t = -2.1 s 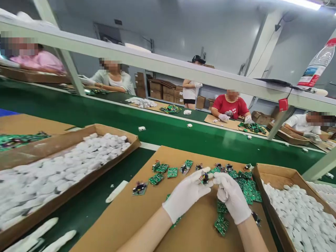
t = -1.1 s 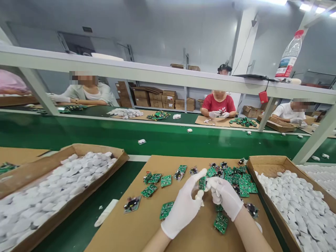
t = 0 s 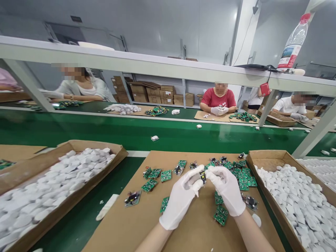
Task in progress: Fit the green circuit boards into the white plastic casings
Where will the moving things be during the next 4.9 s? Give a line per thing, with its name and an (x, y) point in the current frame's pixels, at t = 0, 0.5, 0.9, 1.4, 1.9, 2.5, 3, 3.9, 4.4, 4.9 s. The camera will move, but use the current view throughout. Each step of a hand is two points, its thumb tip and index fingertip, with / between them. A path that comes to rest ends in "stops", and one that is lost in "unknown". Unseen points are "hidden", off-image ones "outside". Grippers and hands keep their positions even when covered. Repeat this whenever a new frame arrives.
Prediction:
green circuit board: (203, 176) (204, 182) (206, 189) (208, 194) (207, 192) (204, 191) (206, 193) (205, 187) (205, 186) (206, 190)
left hand: (204, 179)/(203, 167) (207, 187)/(203, 170) (209, 194)/(205, 176) (212, 198)/(211, 183) (211, 199)/(209, 182) (209, 198)/(205, 180) (208, 198)/(206, 182) (206, 192)/(205, 178) (209, 184)/(211, 174) (205, 186)/(213, 172)
right hand: (208, 174)/(208, 171) (210, 180)/(207, 182) (209, 180)/(210, 171) (209, 180)/(207, 173) (208, 181)/(203, 179) (212, 174)/(201, 174) (211, 180)/(201, 178) (211, 174)/(203, 172) (211, 178)/(205, 176) (213, 171)/(206, 170)

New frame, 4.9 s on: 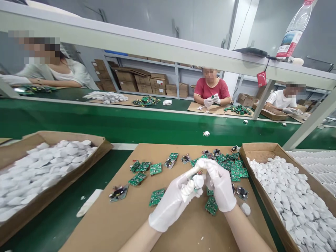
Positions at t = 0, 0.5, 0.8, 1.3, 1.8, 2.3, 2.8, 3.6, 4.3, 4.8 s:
white plastic casing: (198, 181) (197, 183) (199, 182) (197, 184) (197, 183) (195, 183) (193, 182) (194, 178) stops
left hand: (195, 181)/(204, 166) (198, 179)/(202, 187) (203, 180)/(203, 186) (205, 185)/(203, 189) (199, 178)/(196, 193) (198, 179)/(203, 180) (194, 178)/(193, 192) (198, 177)/(205, 170) (193, 173)/(190, 187) (196, 173)/(192, 193)
right hand: (205, 164)/(197, 163) (199, 171)/(194, 167) (199, 172)/(193, 170) (197, 172)/(192, 171) (203, 168)/(192, 169) (198, 180)/(192, 171) (191, 187)/(189, 172) (208, 162)/(204, 154) (189, 192)/(191, 166) (190, 195)/(193, 169)

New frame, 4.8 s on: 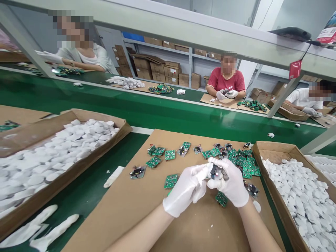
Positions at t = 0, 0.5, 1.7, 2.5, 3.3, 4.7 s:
green circuit board: (215, 172) (214, 176) (213, 179) (211, 177) (211, 172) (200, 155)
white plastic casing: (209, 170) (207, 173) (207, 176) (204, 174) (205, 172) (192, 159)
right hand: (205, 185)/(208, 160) (203, 186)/(206, 163) (211, 196)/(203, 165) (207, 190)/(203, 165) (211, 177)/(202, 161) (225, 162)/(220, 147)

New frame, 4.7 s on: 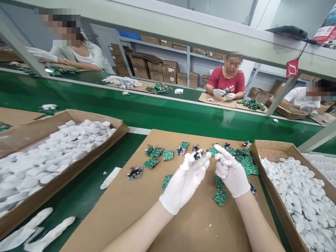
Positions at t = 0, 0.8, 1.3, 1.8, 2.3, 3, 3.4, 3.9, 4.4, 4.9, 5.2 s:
green circuit board: (197, 155) (209, 170) (207, 174) (204, 168) (205, 168) (207, 174) (210, 172) (209, 173) (211, 173) (204, 172) (207, 173)
white plastic casing: (190, 159) (209, 170) (206, 173) (204, 166) (201, 170) (205, 174) (209, 169) (209, 173) (207, 172) (206, 170) (210, 169)
left hand: (189, 155)/(200, 151) (212, 167)/(214, 160) (213, 172)/(204, 181) (201, 163)/(209, 162) (206, 166)/(204, 173) (213, 174)/(207, 176) (202, 164)/(203, 180) (213, 167)/(207, 179) (212, 169)/(201, 182) (200, 162)/(208, 176) (201, 165)/(203, 180)
right hand: (223, 161)/(218, 147) (216, 168)/(213, 149) (208, 189)/(213, 150) (207, 174)/(211, 150) (204, 176)/(200, 157) (202, 183)/(200, 159) (207, 180)/(208, 158) (208, 176)/(210, 161) (205, 179)/(208, 157) (209, 177)/(205, 163) (208, 178)/(215, 151)

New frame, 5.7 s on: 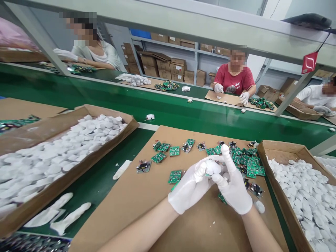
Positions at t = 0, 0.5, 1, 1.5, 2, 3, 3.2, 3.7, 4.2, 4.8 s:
green circuit board: (211, 172) hidden (224, 173) (222, 171) (225, 171) hidden (220, 164) hidden (208, 171) (214, 170)
left hand: (212, 166)/(212, 180) (214, 169)/(207, 181) (218, 175)/(212, 184) (219, 172)/(213, 185) (216, 170)/(207, 183) (208, 164)/(204, 177) (210, 164)/(210, 169) (211, 167)/(215, 155) (206, 162)/(205, 184) (203, 162)/(210, 177)
right hand: (213, 176)/(211, 153) (223, 171)/(212, 157) (222, 173)/(210, 164) (218, 180)/(210, 166) (208, 189)/(211, 158) (212, 175)/(222, 149) (212, 176)/(215, 157) (210, 176)/(215, 161) (210, 183)/(216, 154) (208, 179)/(201, 163)

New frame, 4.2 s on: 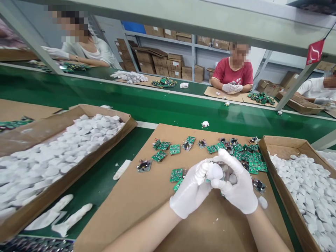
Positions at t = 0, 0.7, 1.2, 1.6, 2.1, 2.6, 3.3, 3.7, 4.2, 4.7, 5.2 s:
green circuit board: hidden (219, 171) (234, 128) (245, 131) (269, 137) (269, 137) (269, 137) hidden hidden hidden hidden
white plastic casing: hidden hidden (234, 125) (245, 128) (271, 135) (271, 135) (271, 135) hidden hidden hidden hidden
green circuit board: (177, 175) (177, 175) (177, 175) (183, 173) (191, 171) (197, 169) (216, 158) (222, 163) (219, 165) (219, 162) (222, 160)
left hand: (208, 160)/(207, 182) (204, 160)/(212, 174) (215, 159)/(216, 158) (197, 175)/(198, 158) (199, 171)/(201, 157) (193, 174)/(200, 162) (212, 164)/(214, 146) (214, 159)/(219, 149) (214, 159)/(220, 152) (213, 166)/(219, 148) (218, 158)/(217, 149)
right hand: (212, 182)/(217, 151) (210, 177)/(203, 161) (235, 125)/(234, 125) (239, 121)/(235, 122) (238, 158)/(233, 137) (237, 149)/(234, 137) (216, 159)/(221, 163) (224, 158)/(229, 167) (223, 155)/(222, 162) (217, 157)/(221, 165) (212, 168)/(212, 154)

